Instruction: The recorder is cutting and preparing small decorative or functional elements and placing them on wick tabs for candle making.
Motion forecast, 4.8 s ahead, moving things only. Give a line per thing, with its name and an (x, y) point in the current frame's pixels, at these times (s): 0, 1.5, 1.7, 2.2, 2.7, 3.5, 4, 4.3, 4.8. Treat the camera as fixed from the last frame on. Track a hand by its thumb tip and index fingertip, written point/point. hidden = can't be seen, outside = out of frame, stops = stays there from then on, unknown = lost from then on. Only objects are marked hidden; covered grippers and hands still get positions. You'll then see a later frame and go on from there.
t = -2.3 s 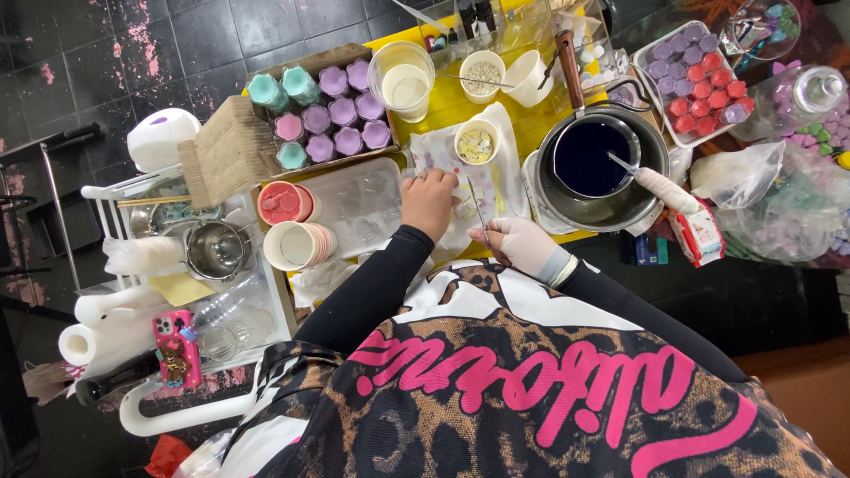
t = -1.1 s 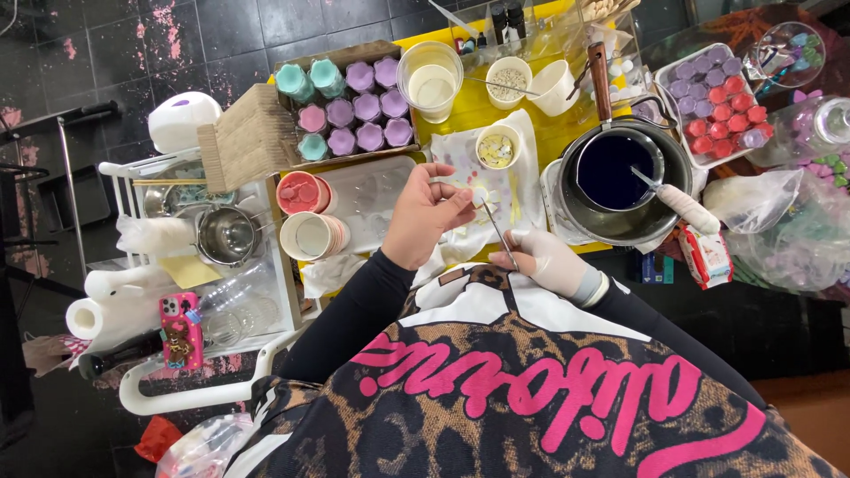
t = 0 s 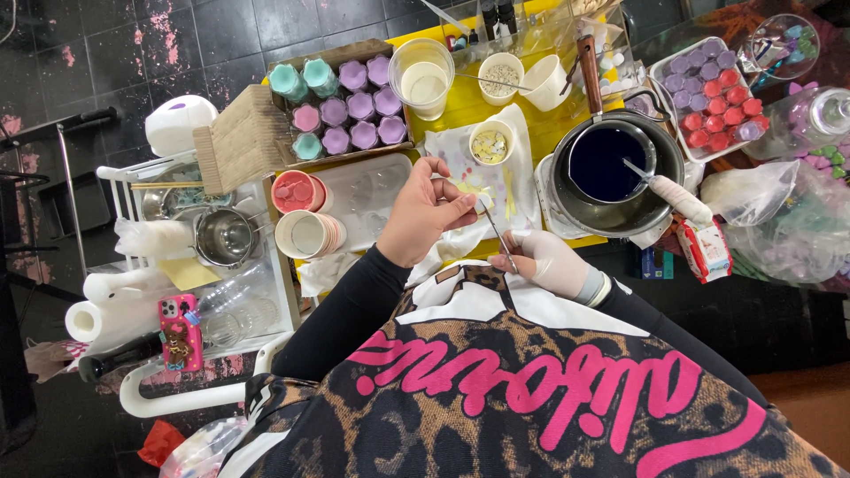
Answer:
small metal scissors: (499, 236) (501, 233) (500, 235) (501, 234) (493, 238) (509, 217) (496, 234) stops
strip of white adhesive dots on yellow backing: (477, 197) (483, 193) (482, 194) (480, 195) (477, 197) (481, 226) (467, 192) (473, 195) (477, 197)
left hand: (469, 196)/(450, 172) (475, 199)/(478, 208) (476, 201)/(475, 209) (476, 205)/(474, 212) (476, 207)/(473, 215) (471, 226)/(480, 229) (454, 196)/(464, 199) (461, 195)/(469, 199) (473, 200)/(477, 204)
right hand: (499, 263)/(509, 265) (505, 255)/(507, 258) (499, 261)/(510, 266) (506, 258)/(506, 263) (502, 259)/(519, 269) (494, 225)/(495, 227) (485, 258)/(512, 259) stops

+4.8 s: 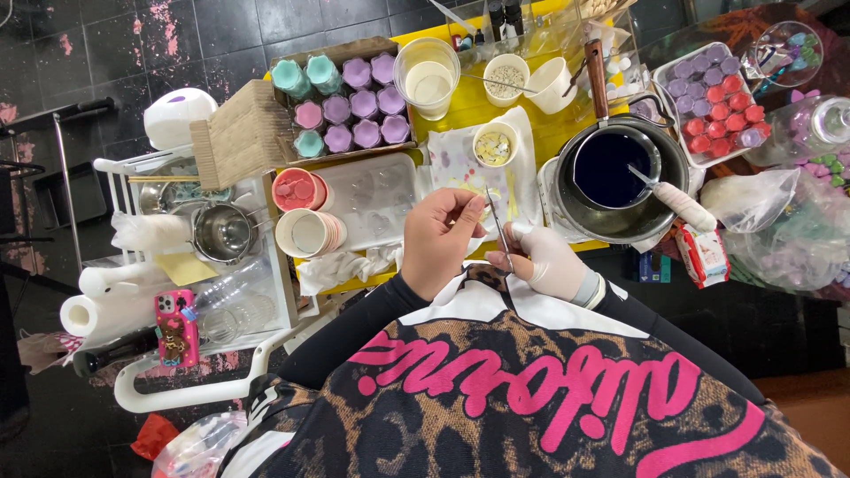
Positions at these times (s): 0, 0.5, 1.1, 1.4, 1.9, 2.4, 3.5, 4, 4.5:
small metal scissors: (499, 230) (499, 231) (494, 187) (495, 185) (502, 195) (489, 216) (496, 212) (495, 212) (496, 205)
strip of white adhesive dots on yellow backing: (482, 199) (482, 197) (489, 154) (492, 153) (488, 147) (466, 171) (486, 175) (485, 174) (493, 165)
left hand: (479, 203)/(482, 207) (477, 200)/(479, 202) (486, 152)/(485, 162) (491, 151)/(490, 160) (489, 152)/(483, 140) (456, 170)/(456, 152) (482, 179)/(460, 136) (482, 178)/(467, 143) (485, 166)/(472, 140)
right hand: (490, 260)/(511, 261) (489, 254)/(503, 260) (485, 196)/(498, 214) (490, 198)/(483, 205) (489, 205)/(502, 225) (478, 233)/(483, 234) (481, 231)/(488, 232) (481, 229)/(482, 229) (485, 218)/(485, 231)

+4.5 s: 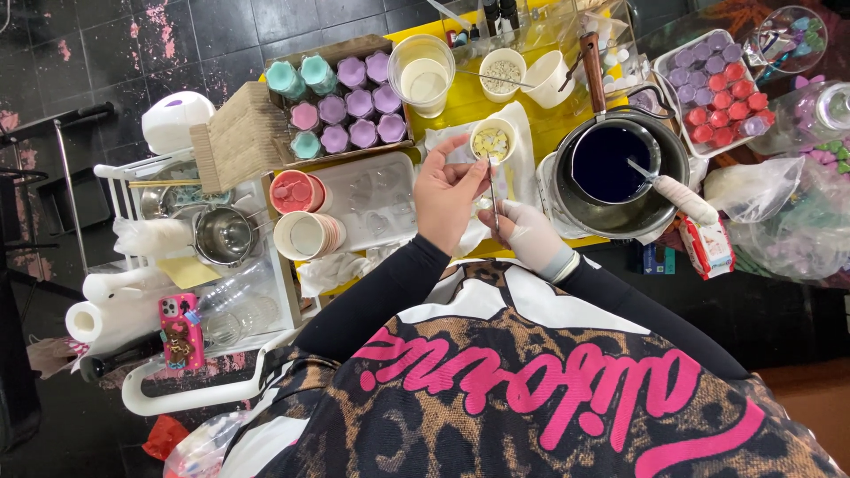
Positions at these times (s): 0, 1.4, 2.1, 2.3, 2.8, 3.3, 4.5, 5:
small metal scissors: (493, 202) (508, 205) (502, 211) (501, 210) (500, 212) (497, 218) (495, 227) (494, 228)
left hand: (481, 163)/(467, 137) (475, 172)/(473, 167) (480, 183)/(475, 172) (472, 176)/(470, 169) (468, 191)/(474, 173) (466, 181)/(444, 150) (473, 190)/(449, 164) (472, 192)/(450, 167)
right hand: (482, 215)/(482, 228) (498, 221)/(510, 242) (495, 229)/(507, 247) (495, 229)/(505, 247) (490, 234)/(506, 251) (488, 245)/(496, 250) stops

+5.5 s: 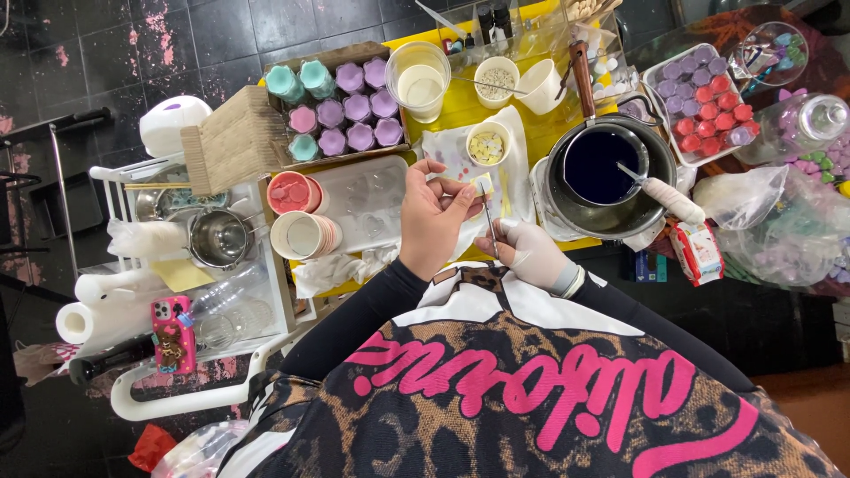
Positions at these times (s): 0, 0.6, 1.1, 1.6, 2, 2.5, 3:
small metal scissors: (489, 224) (490, 221) (493, 220) (484, 226) (503, 221) (510, 212) (509, 215)
strip of white adhesive dots on yellow backing: (482, 185) (483, 185) (484, 186) (479, 203) (442, 186) (484, 216) (472, 200)
left hand: (468, 189)/(446, 169) (469, 188)/(447, 169) (470, 191)/(450, 171) (470, 195)/(453, 158) (439, 177)/(439, 158) (476, 219)/(479, 198) (466, 206)/(472, 207)
right hand: (479, 245)/(487, 251) (483, 242)/(485, 247) (482, 241)/(493, 252) (483, 249)/(494, 256) (489, 242)/(489, 243) (494, 219)/(494, 221) (492, 226)/(503, 240)

